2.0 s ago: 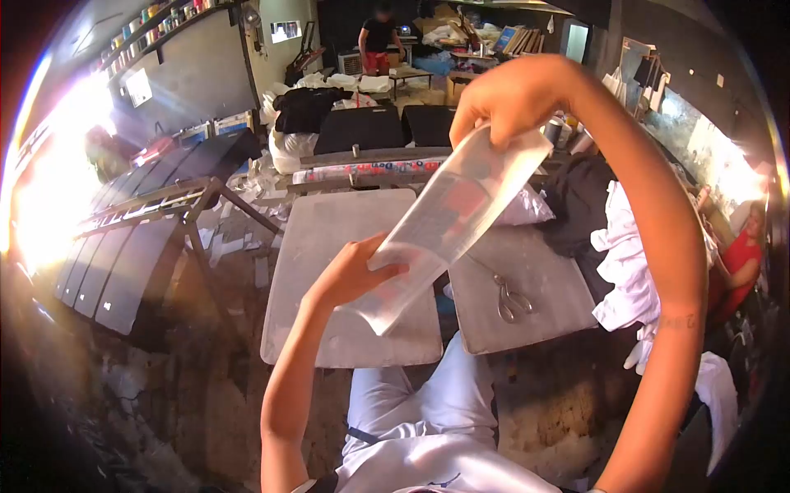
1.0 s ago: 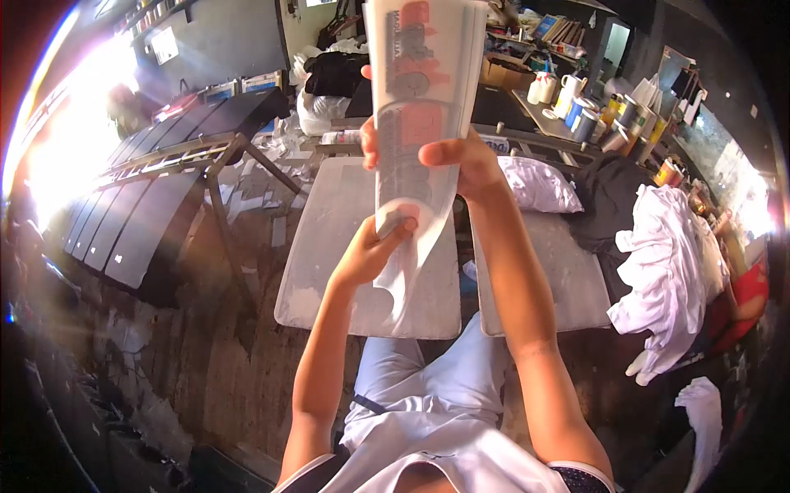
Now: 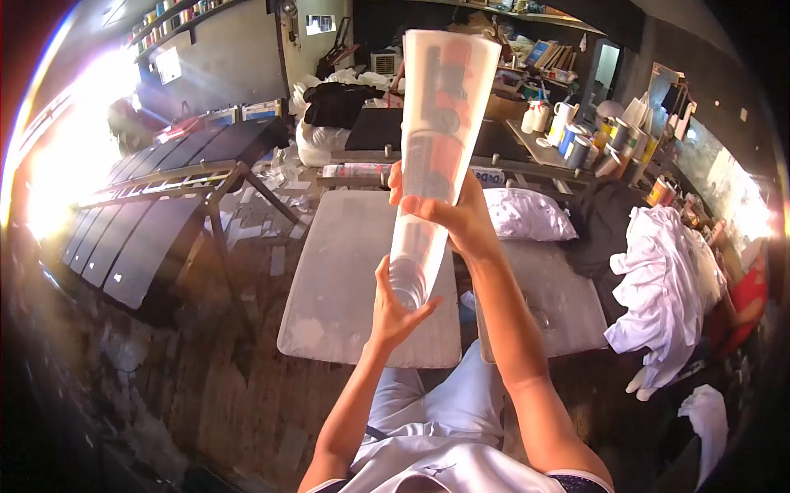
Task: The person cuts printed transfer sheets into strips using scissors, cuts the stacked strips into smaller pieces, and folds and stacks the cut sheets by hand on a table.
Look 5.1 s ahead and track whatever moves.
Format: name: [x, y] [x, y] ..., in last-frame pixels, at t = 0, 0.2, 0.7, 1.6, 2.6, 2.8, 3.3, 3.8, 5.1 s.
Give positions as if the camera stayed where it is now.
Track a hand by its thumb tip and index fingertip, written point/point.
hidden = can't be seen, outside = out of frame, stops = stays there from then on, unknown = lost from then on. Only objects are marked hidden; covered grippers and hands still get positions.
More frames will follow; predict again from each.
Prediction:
stack of translucent printed transfer sheets: [428, 185] [430, 202] [436, 204] [426, 227] [448, 202] [452, 202] [482, 233] [433, 221] [275, 210]
left hand: [439, 301]/[389, 257] [437, 307]/[393, 270] [429, 264]/[430, 260] [443, 319]/[403, 261] [503, 157]/[479, 59] [502, 161]/[480, 57] [414, 290]/[412, 263] [277, 264]/[269, 240] [103, 287]/[87, 250]
right hand: [407, 208]/[404, 162] [416, 210]/[403, 169] [451, 216]/[391, 166] [396, 219]/[437, 155] [406, 226]/[427, 171] [413, 228]/[430, 170] [506, 213]/[489, 152] [553, 193]/[562, 163] [441, 170]/[442, 131]

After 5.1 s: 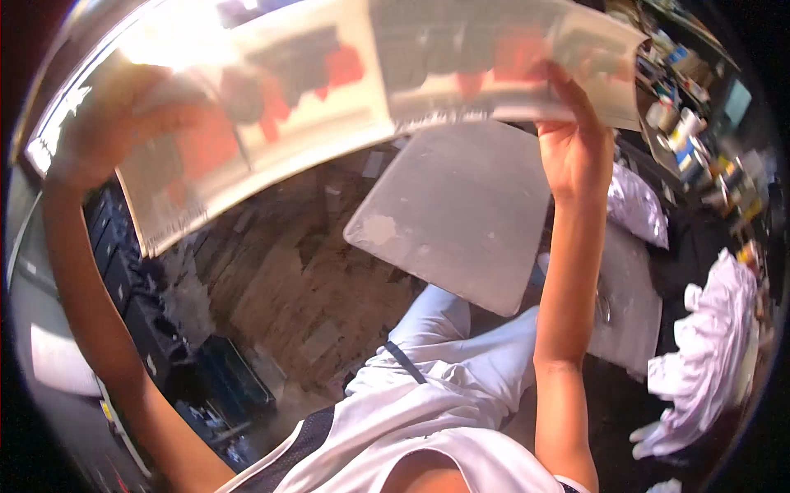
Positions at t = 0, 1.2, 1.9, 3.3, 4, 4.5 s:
stack of translucent printed transfer sheets: [380, 68] [506, 257] [523, 275] [503, 263] [526, 269] [533, 271]
metal scissors: [602, 296] [610, 295] [602, 362] [545, 228] [565, 312] [584, 330]
left hand: [175, 124]/[169, 93] [467, 225]/[460, 219] [490, 235]/[487, 224] [487, 233]/[485, 232] [493, 239]/[492, 233] [494, 237]/[494, 229]
right hand: [566, 85]/[573, 53] [598, 308]/[609, 298] [588, 396]/[592, 390] [550, 251]/[553, 267] [563, 342]/[556, 347] [575, 358]/[567, 362]

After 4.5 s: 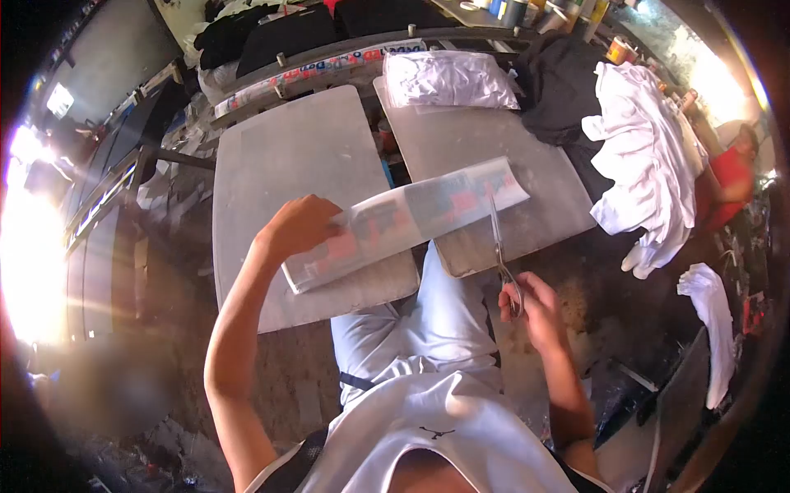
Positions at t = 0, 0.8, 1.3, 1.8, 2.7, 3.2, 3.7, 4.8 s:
metal scissors: [500, 256] [494, 236] [493, 237] [492, 234] [493, 276] [437, 344] [449, 333] [433, 275]
left hand: [339, 231]/[336, 219] [341, 227]/[334, 212] [341, 230]/[341, 194] [383, 232]/[452, 192] [388, 238]/[457, 201] [392, 237]/[460, 210] [388, 236]/[467, 214] [414, 220]/[462, 207]
right hand: [512, 283]/[507, 290] [507, 265]/[502, 273] [506, 267]/[502, 272] [508, 264]/[503, 272] [503, 315]/[496, 317] [475, 367]/[465, 361] [465, 367]/[464, 365] [442, 304]/[443, 308]

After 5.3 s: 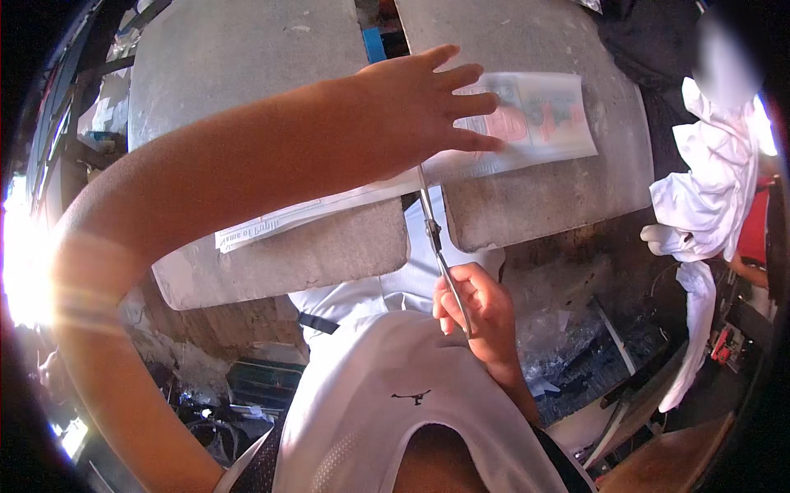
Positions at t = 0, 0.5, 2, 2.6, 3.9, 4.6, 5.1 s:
stack of translucent printed transfer sheets: [417, 173] [417, 173] [417, 173] [417, 173] [417, 173] [417, 173] [436, 147]
metal scissors: [433, 234] [435, 240] [440, 249] [435, 225] [431, 213] [432, 207] [448, 208]
left hand: [405, 149]/[503, 143] [401, 147]/[504, 143] [405, 160]/[501, 147] [404, 161]/[497, 148] [393, 159]/[502, 143] [396, 154]/[511, 137] [391, 173]/[537, 136]
right hand: [448, 297]/[440, 284] [443, 307]/[442, 292] [451, 312]/[453, 300] [444, 291]/[449, 281] [433, 279]/[446, 274] [437, 268]/[447, 267] [443, 241]/[454, 264]

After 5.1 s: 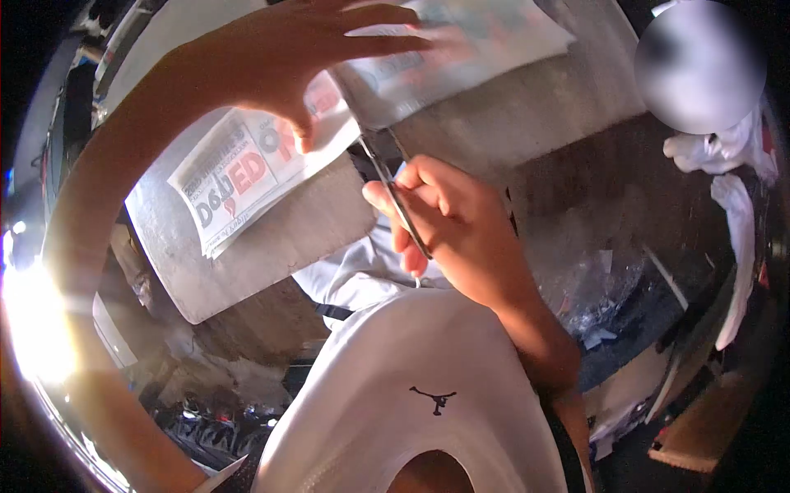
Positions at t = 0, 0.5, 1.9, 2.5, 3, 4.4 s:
stack of translucent printed transfer sheets: [348, 96] [343, 92] [323, 99] [328, 95] [343, 103] [343, 88]
metal scissors: [374, 154] [371, 148] [352, 126] [362, 136] [345, 165] [602, 27]
left hand: [321, 139]/[456, 40] [290, 129]/[443, 45] [299, 120]/[437, 51] [298, 117]/[437, 51] [300, 143]/[451, 52] [297, 162]/[291, 50]
right hand: [375, 192]/[405, 216] [369, 189]/[403, 214] [354, 159]/[382, 190] [352, 168]/[369, 206] [349, 186]/[367, 189] [471, 70]/[472, 53]

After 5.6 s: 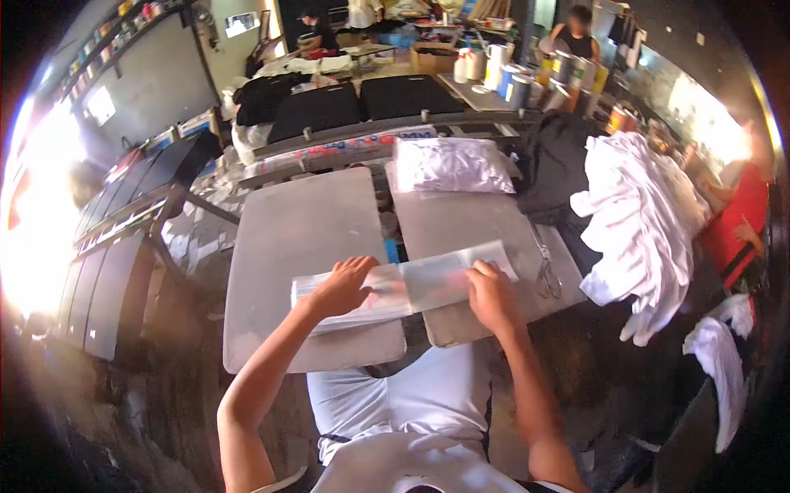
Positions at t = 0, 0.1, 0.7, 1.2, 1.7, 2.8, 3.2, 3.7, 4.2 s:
stack of translucent printed transfer sheets: [405, 287] [404, 287] [421, 260] [450, 280] [452, 276] [461, 271] [458, 272] [463, 272] [425, 286]
left hand: [374, 292]/[377, 267] [373, 290]/[375, 266] [433, 244]/[434, 218] [472, 267]/[474, 244] [460, 257]/[460, 242] [409, 250]/[406, 251] [417, 246]/[407, 255] [435, 271]/[428, 260] [382, 274]/[376, 258]
right hand: [473, 282]/[469, 277] [472, 283]/[468, 276] [476, 288]/[481, 273] [492, 265]/[494, 257] [499, 259]/[503, 253] [507, 257]/[515, 254] [506, 262]/[514, 259] [504, 262]/[513, 252] [477, 291]/[470, 268]

